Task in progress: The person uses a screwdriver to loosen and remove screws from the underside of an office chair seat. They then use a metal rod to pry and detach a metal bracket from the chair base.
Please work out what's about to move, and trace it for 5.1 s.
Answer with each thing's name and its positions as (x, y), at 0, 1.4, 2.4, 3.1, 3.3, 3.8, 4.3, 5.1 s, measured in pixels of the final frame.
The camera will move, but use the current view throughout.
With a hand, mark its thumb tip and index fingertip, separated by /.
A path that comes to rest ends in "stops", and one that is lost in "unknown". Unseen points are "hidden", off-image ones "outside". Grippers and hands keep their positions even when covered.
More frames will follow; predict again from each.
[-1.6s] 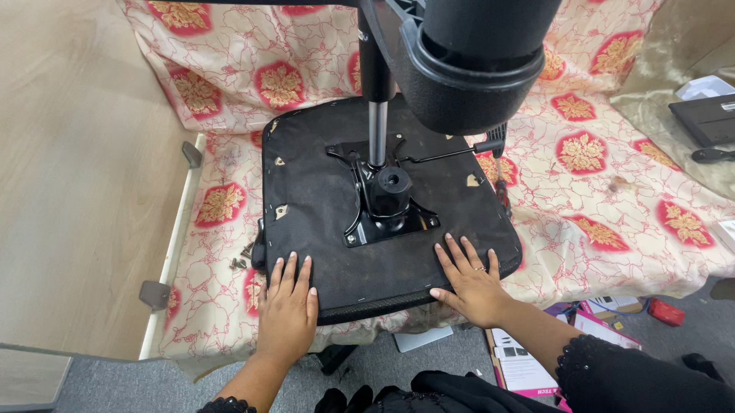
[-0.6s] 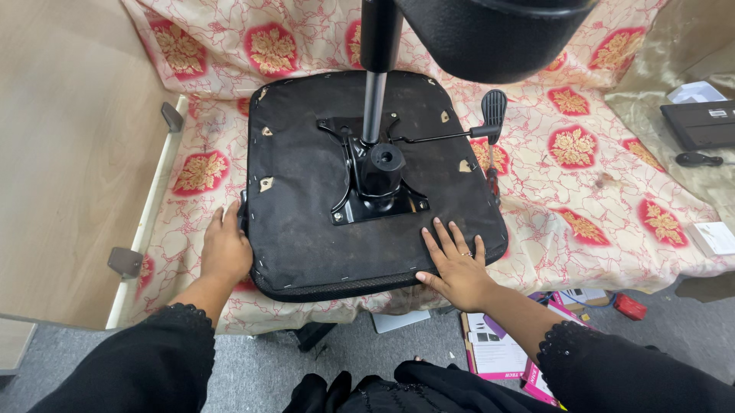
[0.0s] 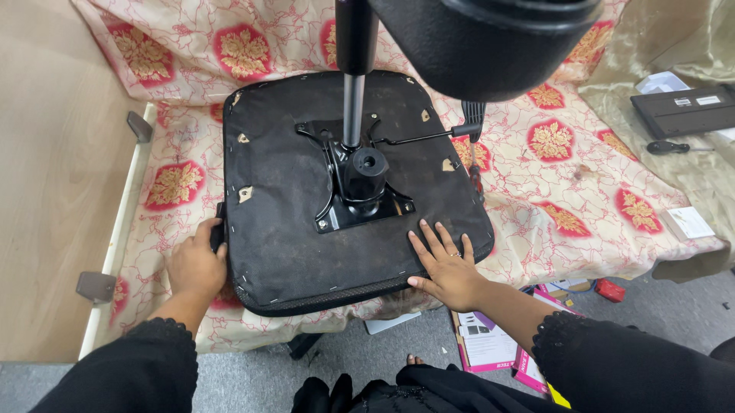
black-handled screwdriver: (218, 229) (441, 225) (453, 182) (366, 184) (361, 183) (353, 179) (342, 177) (341, 173)
left hand: (225, 249)/(215, 222) (435, 279)/(417, 236) (342, 301)/(323, 252) stops
right hand: (411, 280)/(413, 235) (431, 223)/(431, 207) (438, 178)/(434, 183) (351, 187)/(363, 178) (343, 185)/(360, 175) (333, 178)/(352, 174) (319, 169)/(349, 160) (329, 158)/(355, 148)

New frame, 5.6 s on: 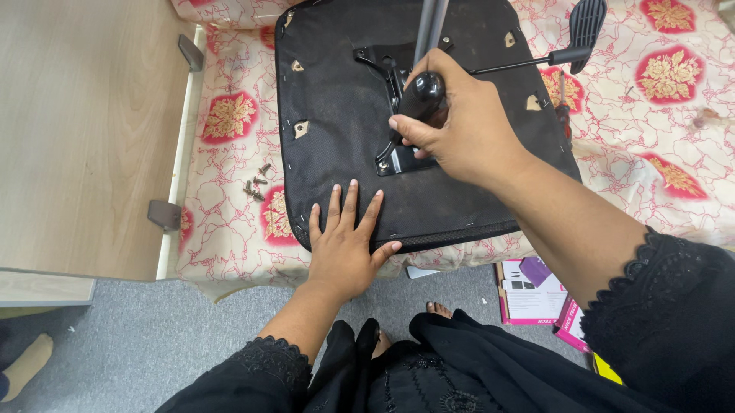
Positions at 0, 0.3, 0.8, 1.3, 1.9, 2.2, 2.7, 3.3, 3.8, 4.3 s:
black-handled screwdriver: (413, 112) (413, 114) (406, 123) (404, 113) (407, 111) (410, 109) (405, 116) (412, 107) (409, 116) (437, 109)
right hand: (395, 122)/(412, 95) (399, 134)/(406, 90) (398, 114)/(397, 99) (437, 118)/(409, 103) (407, 107)/(410, 67) (408, 103)/(413, 65) (419, 132)/(412, 113) (407, 116)/(410, 86) (392, 121)/(390, 98) (406, 122)/(411, 73)

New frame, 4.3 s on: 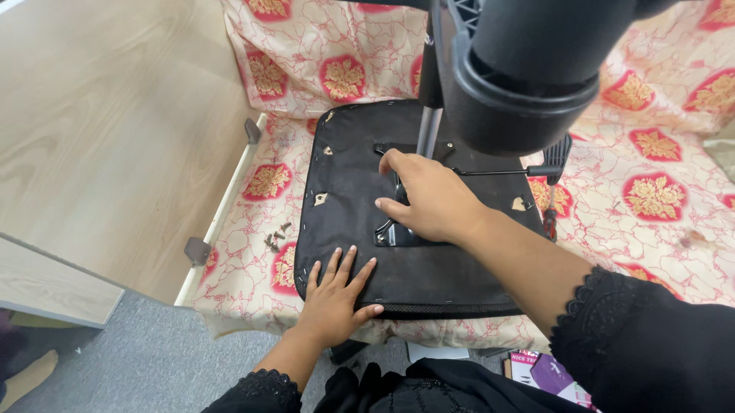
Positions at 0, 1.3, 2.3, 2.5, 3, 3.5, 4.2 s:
black-handled screwdriver: (402, 195) (408, 214) (390, 217) (403, 219) (401, 233) (379, 249) (345, 271)
left hand: (381, 310)/(372, 260) (383, 303)/(373, 255) (383, 307)/(371, 255) (383, 309)/(372, 260) (380, 271)/(374, 229) (379, 269)/(384, 250) (375, 272)/(355, 262)
right hand: (378, 202)/(385, 169) (428, 214)/(408, 213) (390, 201)/(407, 192) (402, 211)/(431, 199) (388, 237)/(409, 217) (362, 270)/(367, 222) (599, 322)/(610, 268)

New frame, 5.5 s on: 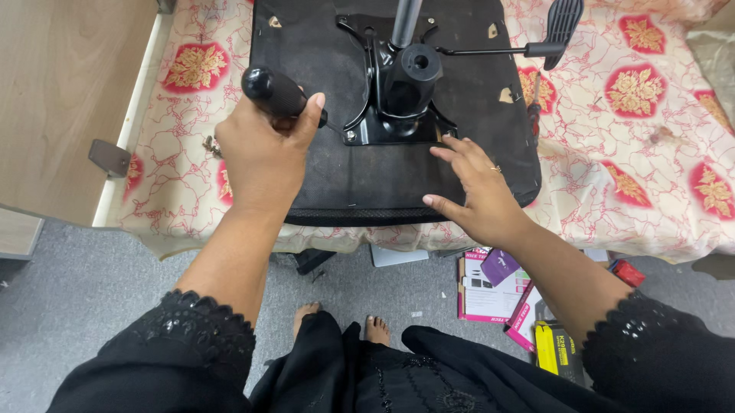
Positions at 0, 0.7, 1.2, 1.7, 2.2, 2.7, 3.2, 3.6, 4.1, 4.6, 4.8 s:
black-handled screwdriver: (296, 107) (315, 101) (337, 78) (312, 71) (304, 90) (327, 70) (337, 75) (349, 71) (349, 69) (335, 78) (339, 84)
left hand: (323, 99)/(297, 105) (338, 102)/(311, 96) (359, 84)/(340, 62) (332, 63)/(307, 57) (325, 86)/(305, 89) (348, 75)/(321, 62) (359, 84)/(329, 31) (376, 68)/(348, 16) (380, 59)/(351, 27) (351, 74)/(322, 42) (355, 76)/(331, 64)

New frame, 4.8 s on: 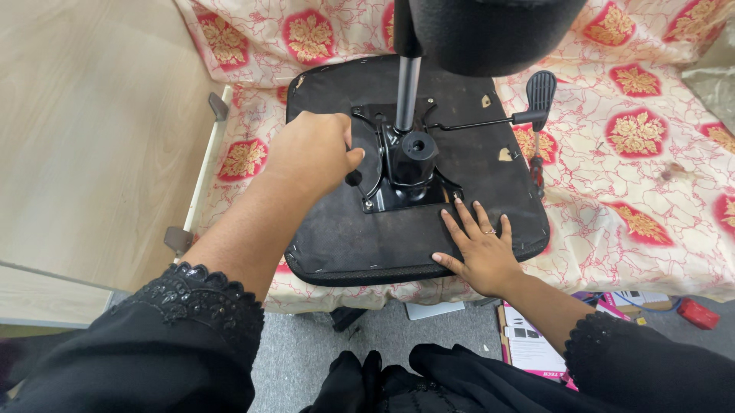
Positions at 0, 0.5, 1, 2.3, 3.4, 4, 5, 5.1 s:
black-handled screwdriver: (348, 165) (353, 160) (348, 163) (329, 170) (318, 174) (324, 184) stops
left hand: (360, 157)/(341, 150) (356, 173)/(349, 150) (358, 161)/(337, 138) (337, 159)/(309, 154) (324, 170)/(302, 159) (332, 183)/(311, 175) (329, 180)/(303, 180) (332, 176)/(303, 172)

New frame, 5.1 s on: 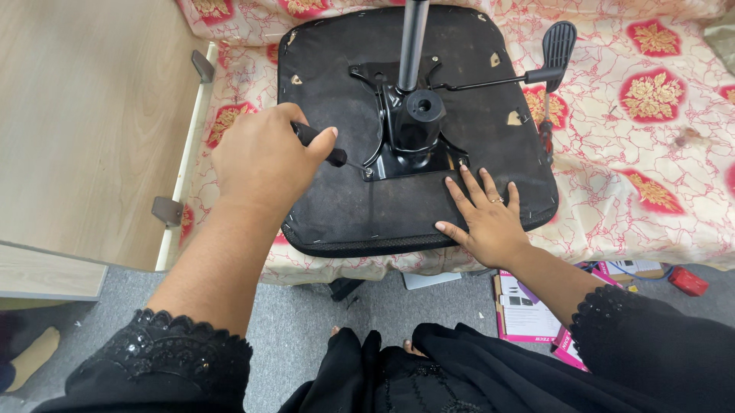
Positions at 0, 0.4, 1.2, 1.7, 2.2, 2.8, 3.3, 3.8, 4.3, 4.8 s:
black-handled screwdriver: (320, 147) (324, 137) (327, 140) (331, 139) (351, 130) (355, 122) (341, 116) (358, 113) (356, 112) (348, 113)
left hand: (332, 138)/(300, 134) (341, 121)/(304, 116) (340, 129)/(308, 121) (344, 131)/(311, 122) (376, 126)/(354, 115) (379, 113)/(338, 94) (371, 103)/(330, 85) (388, 103)/(349, 80) (357, 99)/(348, 58) (366, 79)/(329, 72)

